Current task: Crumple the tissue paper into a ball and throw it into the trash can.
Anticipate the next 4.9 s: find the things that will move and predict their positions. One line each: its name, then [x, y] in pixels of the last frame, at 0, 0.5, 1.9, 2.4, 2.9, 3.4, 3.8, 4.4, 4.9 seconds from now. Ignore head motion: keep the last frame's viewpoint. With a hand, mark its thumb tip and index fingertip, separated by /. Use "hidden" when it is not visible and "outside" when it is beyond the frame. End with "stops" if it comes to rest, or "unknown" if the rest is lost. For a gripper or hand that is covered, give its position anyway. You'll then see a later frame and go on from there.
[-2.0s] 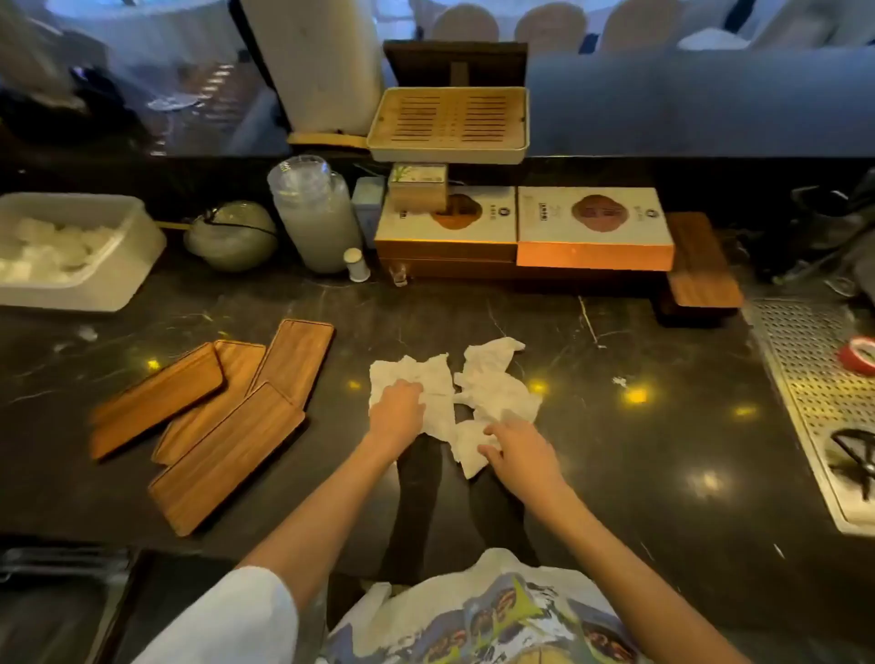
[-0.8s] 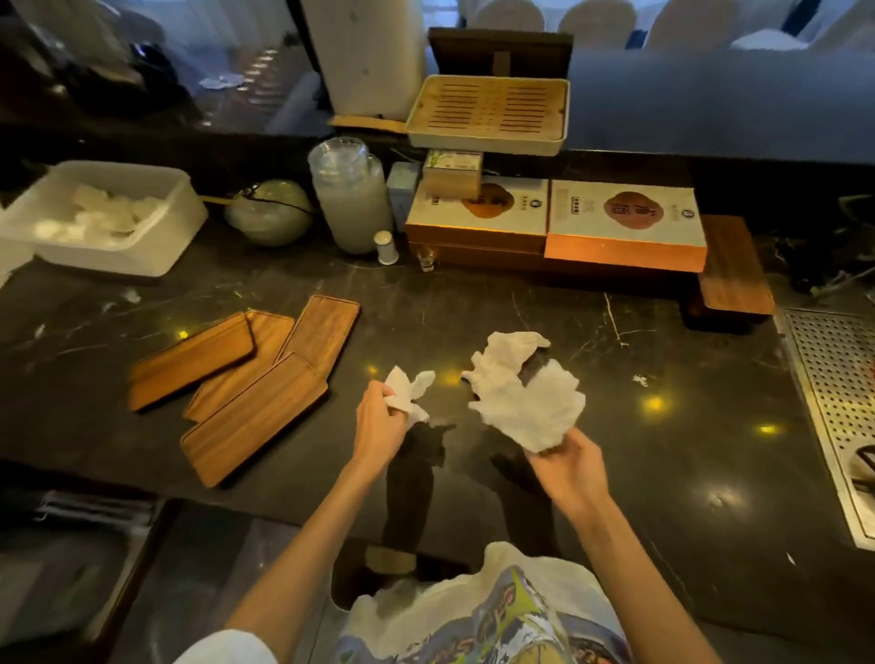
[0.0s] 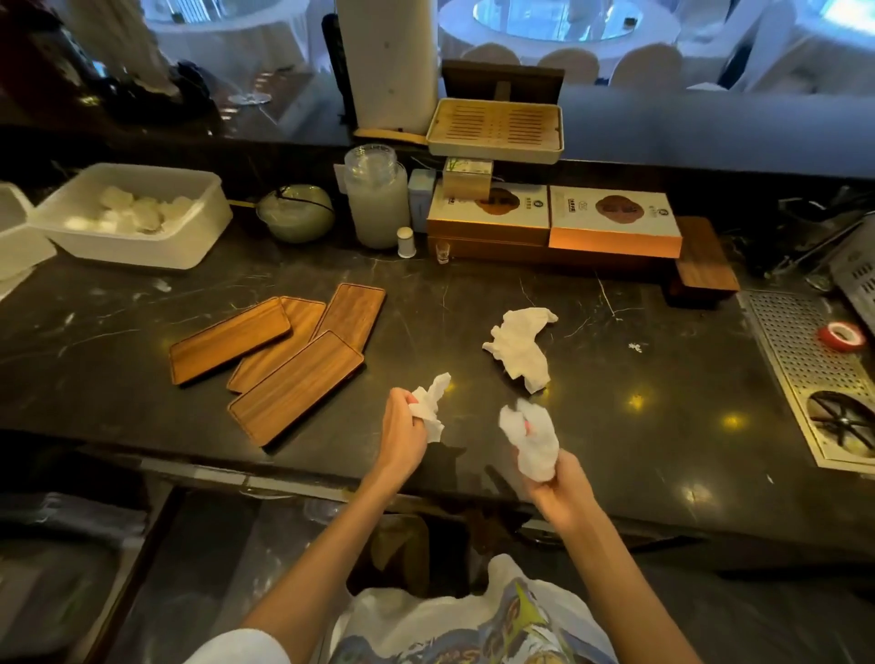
white tissue paper: [429, 407] [378, 554] [257, 571] [342, 581] [363, 575] [383, 558] [377, 562] stops
white tissue paper: [530, 437] [481, 591] [410, 590] [419, 589] [418, 588] [405, 573] stops
left hand: [425, 403]/[419, 404] [364, 557]/[371, 532] [260, 574]/[273, 560] [343, 582]/[352, 579] [364, 578]/[369, 570] [385, 568]/[388, 540] [379, 563]/[381, 558] [423, 543]/[434, 531] [497, 382]/[497, 384]
right hand: [538, 437]/[519, 425] [501, 615]/[461, 585] [368, 621]/[379, 585] [406, 574]/[404, 577] [406, 587]/[417, 579] [402, 582]/[414, 565] [410, 586]/[421, 572] [491, 593]/[486, 574] [577, 379]/[569, 366]

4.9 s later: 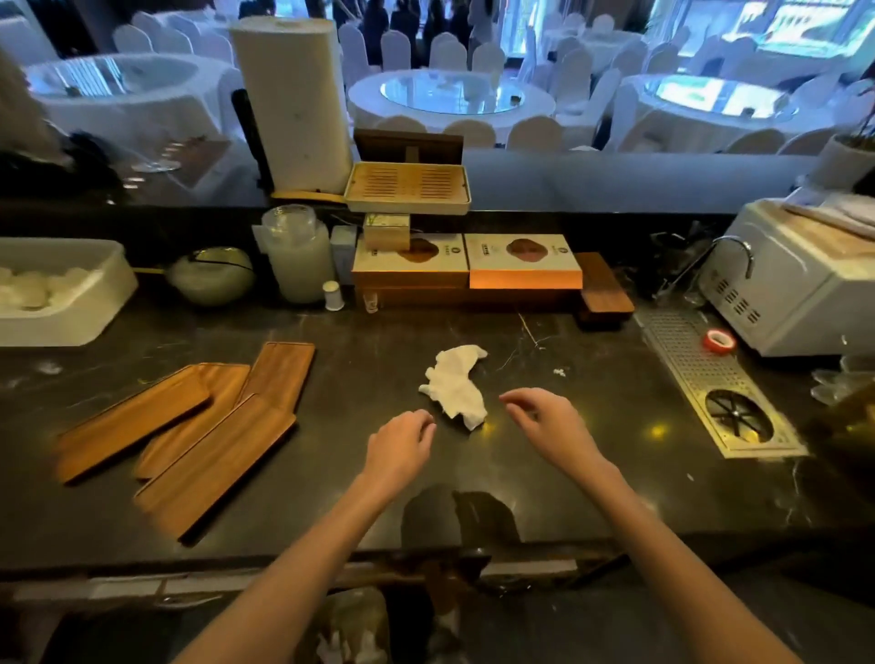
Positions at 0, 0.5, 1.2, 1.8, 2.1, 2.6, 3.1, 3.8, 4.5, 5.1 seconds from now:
white tissue paper: [455, 396] [444, 386] [444, 410] [472, 493] [463, 515] [350, 632] outside outside outside [323, 661]
white tissue paper: [459, 360] [444, 359] [522, 386] [576, 455] [602, 494] [490, 593] outside outside outside [364, 657]
left hand: [434, 423]/[435, 426] [459, 406]/[459, 380] [443, 414]/[440, 405] [472, 494]/[480, 488] [464, 515]/[467, 508] [358, 634]/[351, 625] outside outside outside outside/[327, 655]
right hand: [508, 408]/[499, 397] [450, 357]/[442, 347] [538, 380]/[526, 376] [574, 447]/[558, 445] [589, 490]/[577, 466] [493, 610]/[482, 566] outside outside outside [360, 663]/[362, 645]

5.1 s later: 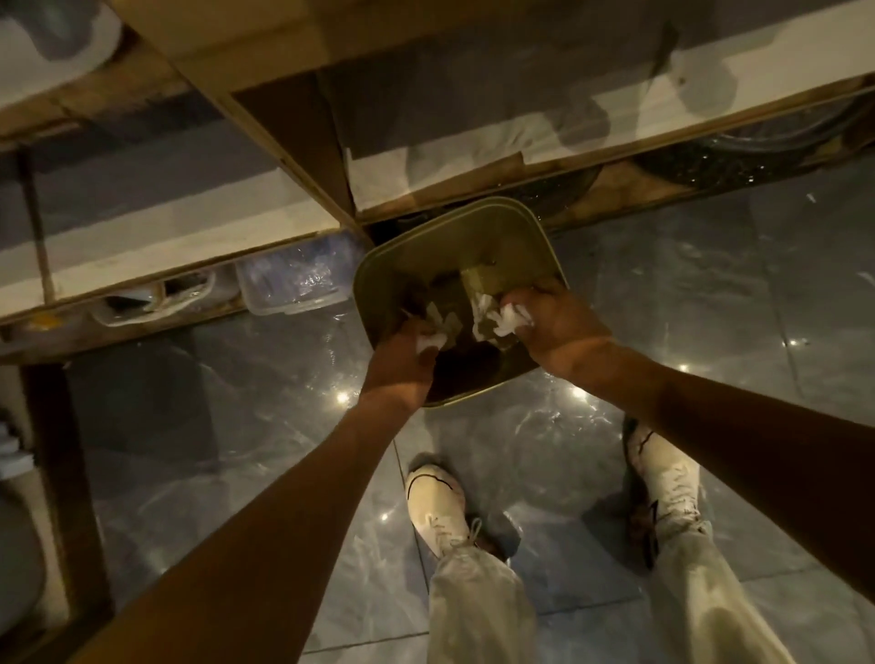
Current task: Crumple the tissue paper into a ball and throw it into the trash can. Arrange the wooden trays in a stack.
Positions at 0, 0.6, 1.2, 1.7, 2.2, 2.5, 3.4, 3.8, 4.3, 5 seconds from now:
white tissue paper: [431, 341] [457, 348] [457, 348] [457, 348] hidden hidden hidden hidden hidden hidden
white tissue paper: [511, 319] [497, 325] [532, 333] [532, 333] hidden hidden hidden hidden hidden hidden
left hand: [435, 346]/[436, 331] [425, 362]/[427, 334] unknown
right hand: [510, 328]/[503, 302] [515, 347]/[505, 285] unknown

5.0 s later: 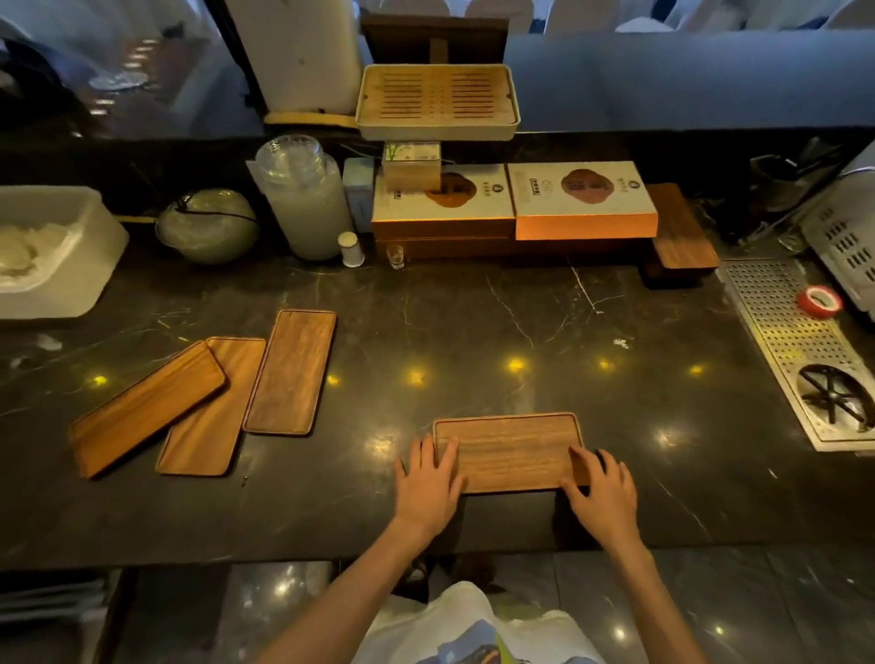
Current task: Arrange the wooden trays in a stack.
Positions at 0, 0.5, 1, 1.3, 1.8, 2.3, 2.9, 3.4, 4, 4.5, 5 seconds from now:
orange-brown wooden tray: [148, 407] [148, 407] [143, 405] [163, 401] [376, 414] [508, 446] [510, 451] [511, 451] [521, 458] stops
left hand: [461, 471]/[450, 438] [154, 412]/[166, 428] [62, 451]/[71, 457] [87, 462]/[87, 444] [297, 442]/[292, 421] [439, 461]/[432, 443] [456, 467]/[439, 449] [444, 471]/[427, 444] [188, 430]/[198, 424] [166, 444]/[167, 441] [132, 417]/[152, 400]
right hand: [564, 480]/[577, 452] [277, 395]/[286, 401] [201, 368]/[215, 363] [218, 376]/[231, 361] [448, 422]/[454, 409] [585, 457]/[587, 443] [590, 463]/[591, 449] [583, 460]/[592, 444] [301, 417]/[301, 418] [222, 451]/[219, 454] [245, 378]/[256, 375]

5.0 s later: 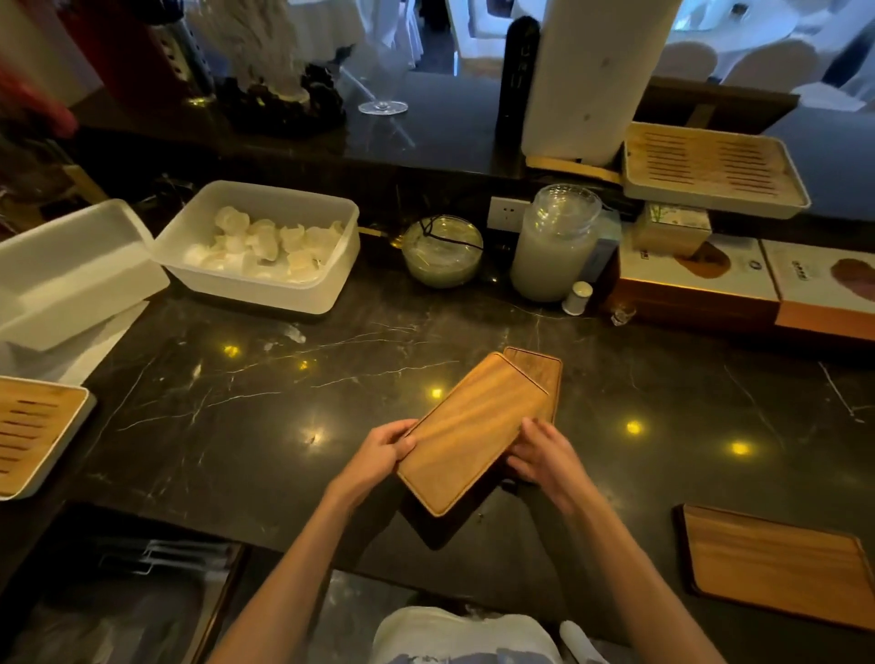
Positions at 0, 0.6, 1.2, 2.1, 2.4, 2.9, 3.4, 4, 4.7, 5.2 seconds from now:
light wooden tray: [472, 433] [717, 525] [781, 559] [782, 564] [783, 565] [781, 564] [768, 562] [796, 586] stops
dark wooden tray: [539, 375] [539, 375] [539, 375] [539, 375] [539, 375] [539, 375] [539, 375] [522, 415] [580, 424] [757, 526]
left hand: [415, 437]/[427, 423] [662, 515]/[642, 495] [712, 533]/[704, 518] [729, 561]/[703, 513] [731, 571]/[698, 513] [728, 567]/[706, 515] [667, 520]/[645, 498] [481, 455]/[469, 445] [560, 463]/[541, 438] [704, 517]/[684, 488]
right hand: [522, 422]/[518, 418] [818, 562]/[804, 549] outside outside outside outside [835, 544]/[833, 510] [554, 462]/[551, 458] [593, 466]/[597, 462] outside

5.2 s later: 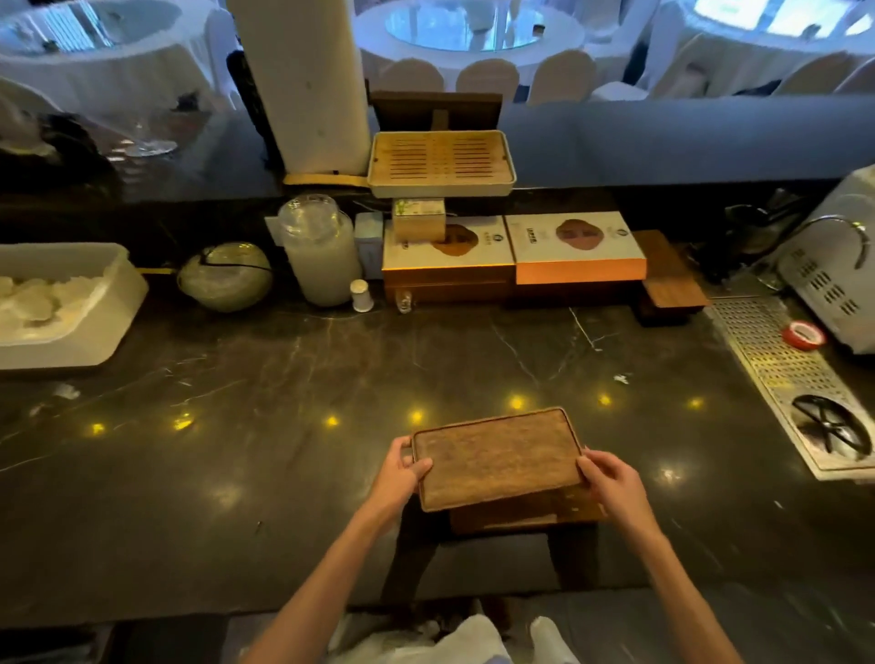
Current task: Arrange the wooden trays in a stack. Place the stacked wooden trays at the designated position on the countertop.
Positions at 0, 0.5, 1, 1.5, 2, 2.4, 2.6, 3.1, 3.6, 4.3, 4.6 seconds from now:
brown wooden tray: hidden hidden hidden hidden [534, 468] [539, 482] [527, 481] [543, 484] [535, 501] hidden hidden
orange-brown wooden tray: hidden hidden hidden hidden [535, 461] [540, 473] [528, 473] [544, 476] [536, 494] hidden hidden
light wooden tray: [530, 509] [530, 509] [531, 491] [532, 472] [533, 454] [538, 467] [526, 466] [540, 468] [531, 483] hidden hidden
dark wooden tray: [498, 459] [523, 480] [525, 485] [523, 485] [530, 449] [534, 460] [522, 459] [535, 460] [524, 473] [724, 587] [744, 525]
left hand: [428, 462]/[421, 442] [455, 471]/[458, 458] [471, 473]/[464, 465] [474, 479]/[454, 471] [476, 490]/[454, 455] [479, 500]/[480, 456] [486, 497]/[491, 457] [496, 493]/[485, 456] [507, 512]/[469, 483] [775, 632]/[691, 582] [793, 549]/[709, 513]
right hand: [581, 460]/[577, 454] [605, 491]/[599, 484] [608, 492]/[604, 488] [583, 475]/[588, 466] [590, 489]/[597, 451] [584, 495]/[582, 454] [544, 498]/[548, 457] [584, 499]/[586, 464] [525, 507]/[530, 470] [777, 483]/[725, 479] [812, 561]/[767, 531]

